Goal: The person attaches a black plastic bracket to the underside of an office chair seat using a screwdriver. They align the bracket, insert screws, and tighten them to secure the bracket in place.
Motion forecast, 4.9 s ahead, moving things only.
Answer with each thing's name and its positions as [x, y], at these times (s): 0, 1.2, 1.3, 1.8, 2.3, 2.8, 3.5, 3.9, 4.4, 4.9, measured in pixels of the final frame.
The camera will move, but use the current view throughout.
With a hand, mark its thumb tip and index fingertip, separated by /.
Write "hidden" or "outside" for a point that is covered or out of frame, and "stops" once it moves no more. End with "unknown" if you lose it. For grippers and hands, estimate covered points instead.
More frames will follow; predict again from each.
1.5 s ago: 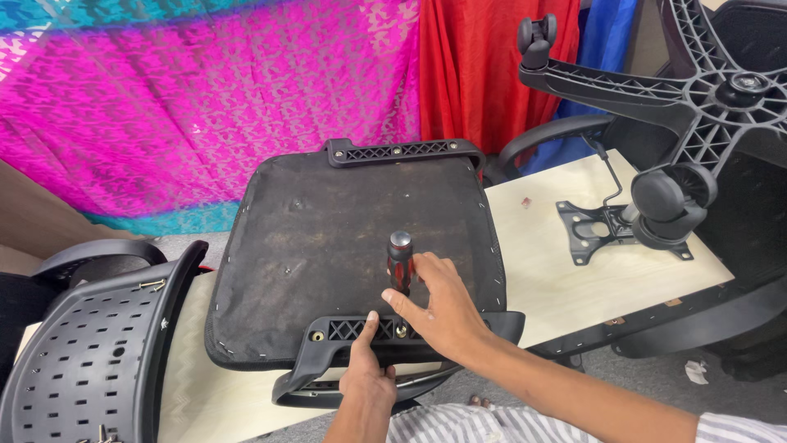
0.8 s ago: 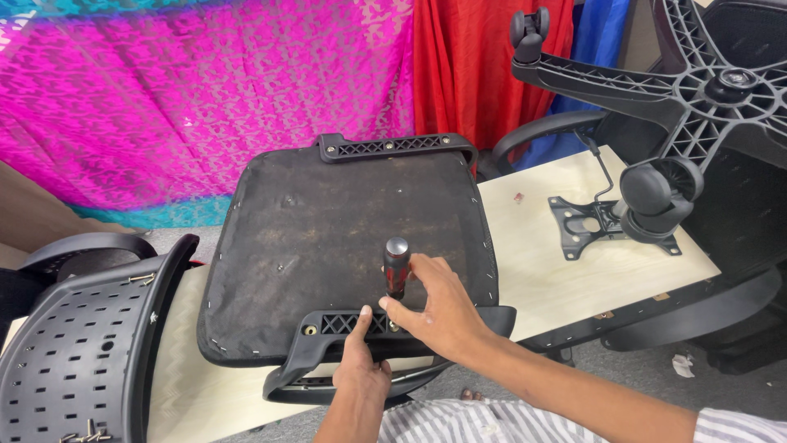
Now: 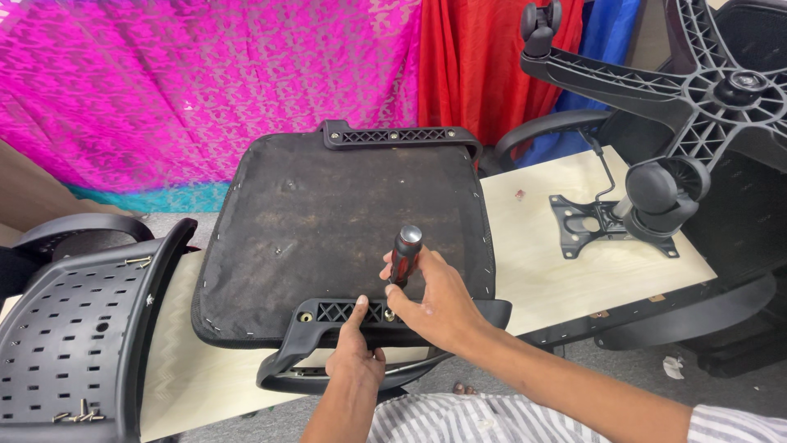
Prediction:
red and black screwdriver: [403, 261] [396, 271] [398, 272] [386, 266] [405, 255] [396, 259] [380, 264] [393, 264] [391, 282] [445, 249]
right hand: [390, 291]/[389, 262] [380, 301]/[389, 273] [383, 300]/[398, 274] [388, 294]/[393, 264] [389, 283]/[405, 258] [390, 285]/[382, 256] [378, 294]/[378, 271] [385, 294]/[384, 272] [386, 306]/[383, 284] [417, 257]/[432, 262]

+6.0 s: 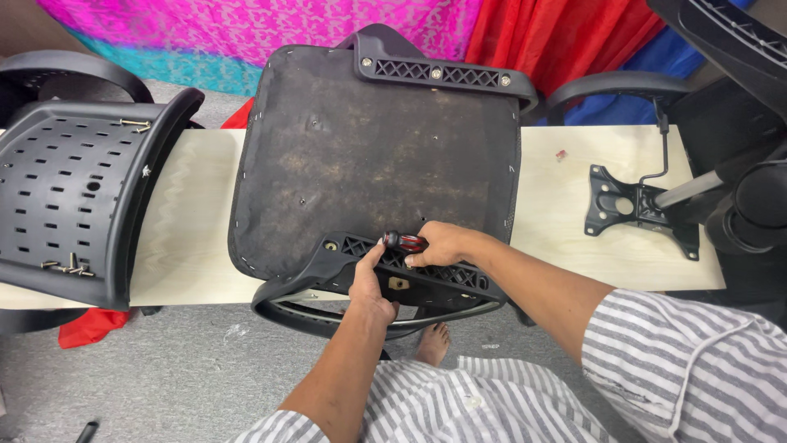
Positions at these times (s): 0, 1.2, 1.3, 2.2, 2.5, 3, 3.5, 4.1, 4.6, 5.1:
red and black screwdriver: [412, 244] [423, 244] [422, 248] [430, 250] [441, 247] [441, 248] [436, 251] [457, 261] [562, 278] outside
black plastic armrest with lattice bracket: [391, 277] [378, 274] [375, 275] [377, 271] [377, 269] [374, 273] [374, 281] [386, 288] [414, 283] [552, 272]
black office chair seat: [379, 166] [384, 168] [381, 172] [379, 175] [376, 174] [376, 177] [375, 178] [328, 162] stops
left hand: [380, 242]/[384, 262] [396, 235]/[400, 262] [393, 237]/[401, 256] [398, 239]/[402, 262] [398, 237]/[401, 260] [388, 234]/[397, 264] [382, 246]/[388, 266] [380, 252]/[385, 262] [386, 237]/[408, 251] [508, 165]/[559, 170]
right hand: [409, 264]/[424, 262] [421, 263]/[429, 256] [420, 269]/[428, 261] [421, 268]/[425, 261] [423, 264]/[431, 256] [426, 265]/[431, 260] [424, 263]/[429, 258] [445, 271]/[450, 277] [542, 279]/[547, 282] outside

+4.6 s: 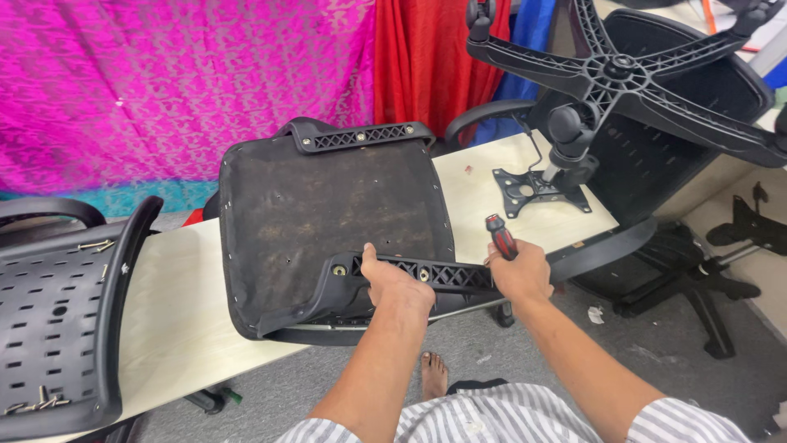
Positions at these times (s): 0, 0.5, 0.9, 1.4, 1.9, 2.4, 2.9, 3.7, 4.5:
red and black screwdriver: [504, 244] [677, 218] outside outside [772, 65] [735, 59] [693, 61] [626, 15] [305, 118]
black plastic armrest with lattice bracket: [400, 283] [493, 230] [584, 134] [642, 52] [639, 67] [601, 105] [605, 90] [436, 48] [436, 48]
small metal screw: hidden [627, 215] [736, 164] [744, 117] [724, 83] [693, 80] [660, 82] [586, 42] [289, 145]
left hand: [368, 245]/[388, 260] [430, 158]/[465, 160] [484, 67]/[536, 54] [533, 19]/[581, 32] [543, 45]/[550, 93] [532, 51]/[534, 85] [549, 40]/[549, 61] [584, 13]/outside [296, 154]/[290, 134]
right hand: [491, 248]/[496, 252] [647, 204]/[642, 208] [762, 155]/[764, 154] [770, 102]/[768, 104] [738, 64]/[733, 70] [704, 63]/[698, 71] [665, 65]/[660, 75] [597, 25]/[595, 30] [285, 136]/[295, 139]

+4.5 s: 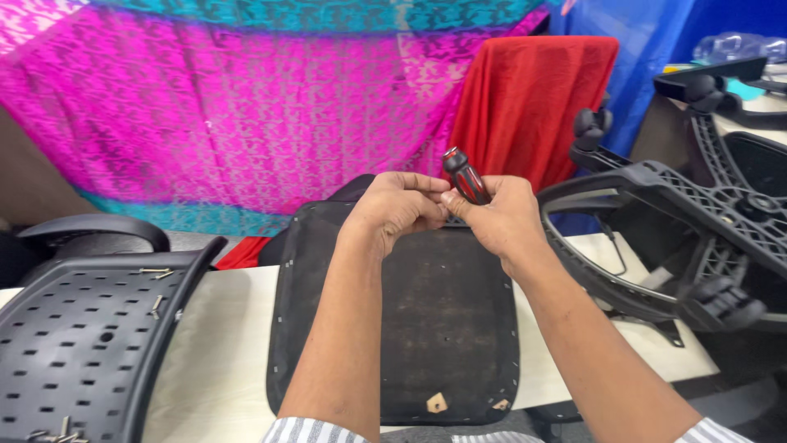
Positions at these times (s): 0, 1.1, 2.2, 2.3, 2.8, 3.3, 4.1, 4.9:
red and black screwdriver: [470, 185] [234, 261] [476, 321] [495, 326] [532, 340] [571, 275] [562, 256] [564, 254]
small metal screw: [440, 201] [222, 274] hidden hidden hidden hidden hidden hidden
left hand: [442, 213]/[446, 188] [224, 275]/[212, 271] [408, 252]/[403, 244] [425, 282]/[422, 274] [419, 338]/[421, 338] [463, 279]/[467, 279] [524, 210]/[548, 179] [511, 236]/[510, 200]
right hand: [442, 194]/[449, 199] [219, 275]/[227, 271] [461, 303]/[466, 309] [475, 309]/[481, 316] [517, 323]/[526, 328] [555, 281]/[570, 273] [559, 264]/[570, 260] [562, 260]/[570, 260]

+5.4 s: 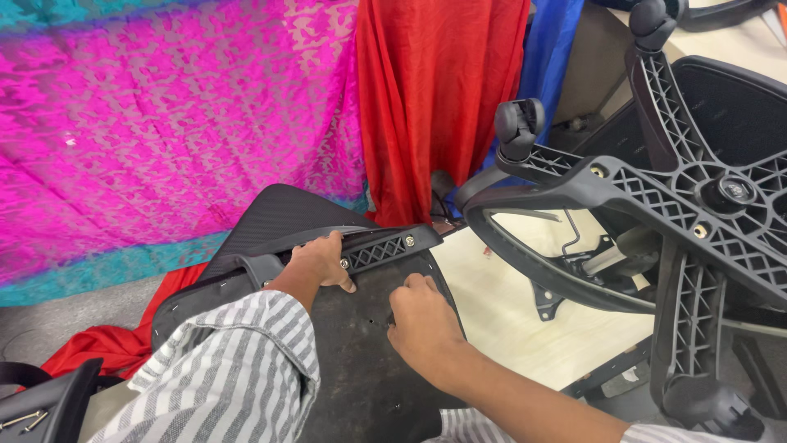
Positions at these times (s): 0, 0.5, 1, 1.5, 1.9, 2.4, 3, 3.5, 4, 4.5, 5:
red and black screwdriver: [391, 319] [395, 316] [354, 323] [341, 323] [331, 314] [320, 303] [311, 297] hidden hidden hidden hidden
left hand: [351, 294]/[335, 245] [340, 319]/[315, 272] [327, 330]/[303, 271] [326, 330]/[299, 271] [321, 329]/[298, 273] [318, 326]/[298, 273] [316, 328]/[300, 274] [318, 325]/[305, 276] [317, 323]/[304, 274] [317, 324]/[304, 276] [335, 308]/[308, 272]
right hand: [397, 328]/[401, 315] [388, 331]/[392, 307] [346, 334]/[348, 308] [334, 337]/[337, 311] [302, 314]/[327, 312] [330, 309]/[317, 285] [310, 293]/[320, 299] [328, 296]/[329, 291] [311, 316]/[322, 292] [327, 295]/[325, 273] [337, 299]/[339, 290]

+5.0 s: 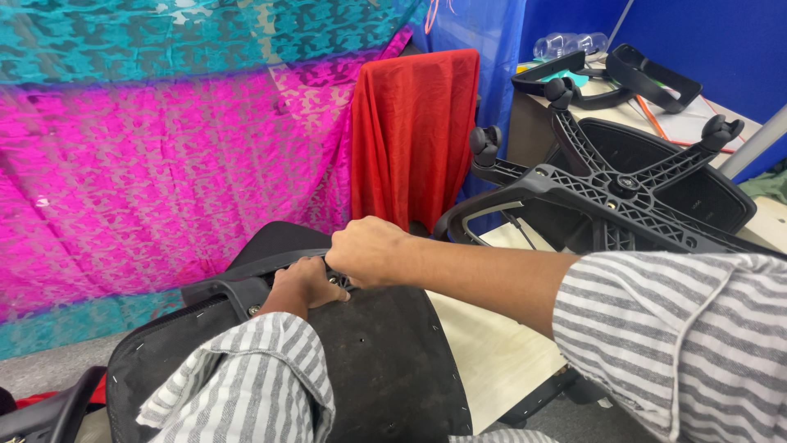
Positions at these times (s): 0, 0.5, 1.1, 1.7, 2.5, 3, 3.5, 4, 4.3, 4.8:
left hand: [347, 300]/[319, 273] [350, 290]/[321, 265] [349, 293]/[327, 271] [351, 293]/[323, 271] [335, 287]/[332, 279] [353, 294]/[329, 270] [346, 292]/[334, 273] [334, 291]/[319, 276] [346, 293]/[311, 277] [334, 288]/[311, 275]
right hand: [360, 272]/[361, 265] [345, 272]/[354, 269] [356, 275]/[353, 265] [355, 267]/[357, 270] [323, 292]/[324, 281] [335, 269]/[350, 257] [332, 280]/[326, 268] [337, 278]/[352, 262] [347, 283]/[351, 262] [330, 271]/[342, 250]

